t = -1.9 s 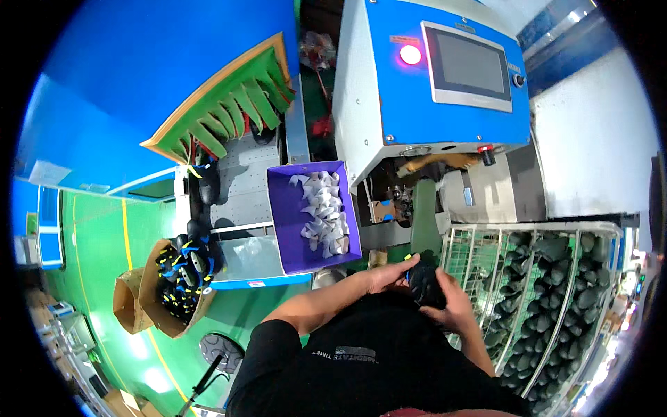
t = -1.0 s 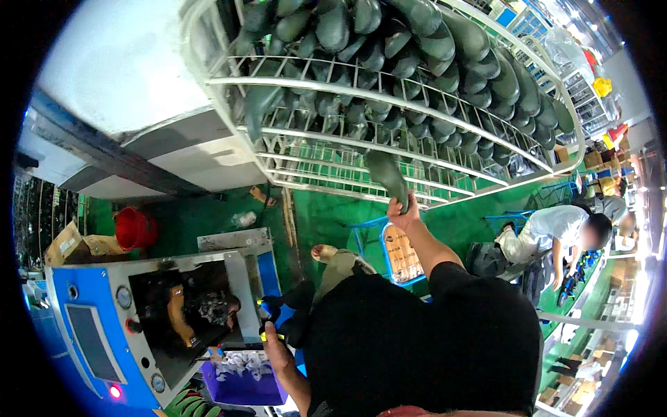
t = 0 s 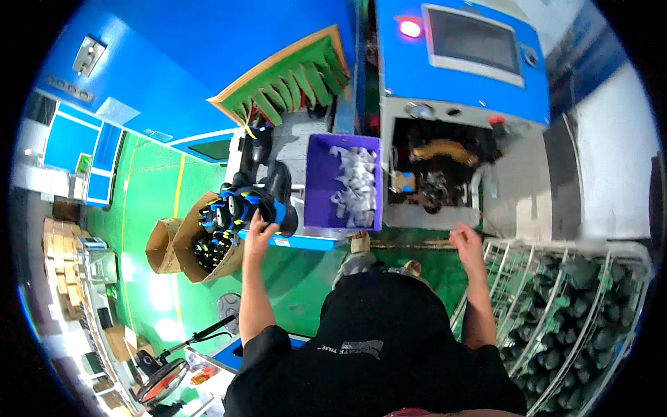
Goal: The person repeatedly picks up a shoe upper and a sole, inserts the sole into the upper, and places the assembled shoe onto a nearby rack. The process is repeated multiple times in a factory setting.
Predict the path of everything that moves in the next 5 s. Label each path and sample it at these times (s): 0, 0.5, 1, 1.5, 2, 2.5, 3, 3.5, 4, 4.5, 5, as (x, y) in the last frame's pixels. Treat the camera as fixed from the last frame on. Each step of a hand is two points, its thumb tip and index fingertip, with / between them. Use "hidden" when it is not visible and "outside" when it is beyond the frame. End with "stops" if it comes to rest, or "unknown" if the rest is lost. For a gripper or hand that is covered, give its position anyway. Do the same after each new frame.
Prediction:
black and blue shoe: (261, 141) (261, 141) (282, 135) (313, 177) (433, 242) (455, 240) (458, 196) (445, 191) (456, 186) (447, 196) (442, 248)
green shoe last: hidden hidden (279, 132) (298, 160) (400, 221) (430, 229) hidden hidden hidden hidden (450, 191)
small white paper piece: hidden hidden hidden hidden hidden hidden (430, 206) (381, 201) hidden hidden hidden
left hand: (274, 227)/(270, 224) (277, 165)/(267, 153) (294, 149)/(281, 152) (327, 205)/(312, 182) (411, 254)/(407, 255) (430, 218)/(427, 225) (427, 210)/(428, 212) (381, 204)/(377, 210) (420, 220)/(423, 228) (483, 182)/(480, 164) (441, 226)/(427, 218)
right hand: (454, 233)/(455, 225) (417, 114)/(428, 88) (415, 113)/(433, 88) (364, 198)/(380, 135) (444, 221)/(433, 216) (457, 246)/(461, 222) (452, 195)/(476, 162) (444, 182)/(464, 155) (448, 195)/(482, 179) (441, 209)/(466, 190) (447, 265)/(468, 243)

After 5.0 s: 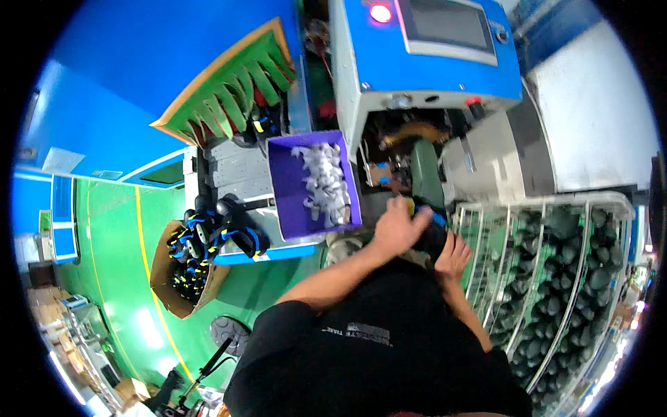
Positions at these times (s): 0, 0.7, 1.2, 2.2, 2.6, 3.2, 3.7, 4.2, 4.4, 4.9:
black and blue shoe: (242, 226) (242, 226) hidden hidden (236, 227) (273, 396) hidden hidden hidden hidden
black and blue shoe: (430, 231) (382, 257) (409, 245) (258, 223) (259, 220) (285, 383) hidden hidden hidden hidden
green shoe last: (425, 173) (421, 181) (469, 294) hidden hidden hidden hidden hidden hidden hidden
black and blue shoe: (266, 122) (266, 122) (266, 122) (266, 122) (266, 122) (266, 122) (266, 122) (267, 134) (264, 139) (267, 188)
green shoe last: hidden hidden hidden hidden hidden hidden hidden (263, 129) (259, 134) (245, 172)
left hand: (426, 212)/(407, 205) (378, 238)/(378, 246) (408, 215)/(401, 230) (259, 269)/(259, 258) (273, 249)/(265, 250) (299, 397)/(293, 399) (261, 317)/(259, 315) (280, 138)/(259, 137) (268, 142)/(253, 144) (241, 211)/(237, 202)
right hand: (435, 244)/(453, 219) (422, 203)/(422, 187) (469, 311)/(464, 304) (460, 270)/(456, 272) (450, 235)/(450, 237) (414, 202)/(412, 203) (380, 174)/(373, 160) (408, 116)/(421, 86) (404, 120)/(418, 87) (376, 159)/(392, 123)

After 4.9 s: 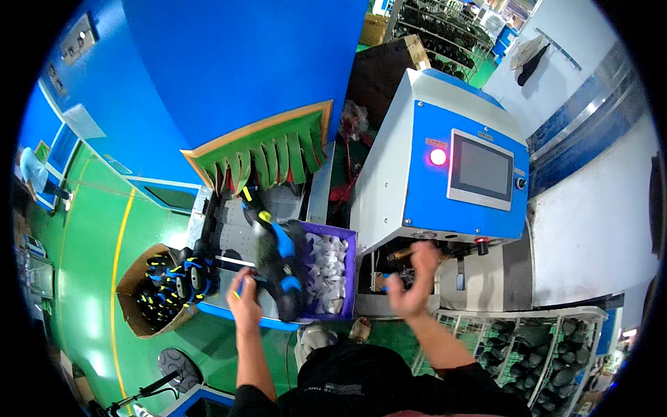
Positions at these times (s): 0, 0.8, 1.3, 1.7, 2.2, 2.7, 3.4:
black and blue shoe: (280, 266) (435, 328) (433, 333) (431, 291) (424, 285) (422, 325) (387, 350)
green shoe last: (263, 242) (411, 296) (407, 313) (412, 304) (417, 292) (421, 280) (423, 333)
small white paper piece: hidden hidden (395, 312) (364, 310) hidden hidden hidden
left hand: (249, 277)/(246, 267) (367, 300)/(371, 313) (399, 315)/(384, 317) (366, 313)/(352, 313) (329, 292)/(321, 290) (396, 309)/(403, 332) (376, 322)/(359, 327)
right hand: (393, 277)/(416, 252) (447, 314)/(430, 296) (433, 326)/(438, 297) (414, 286)/(440, 254) (408, 279)/(436, 254) (401, 341)/(430, 320) (430, 350)/(429, 338)

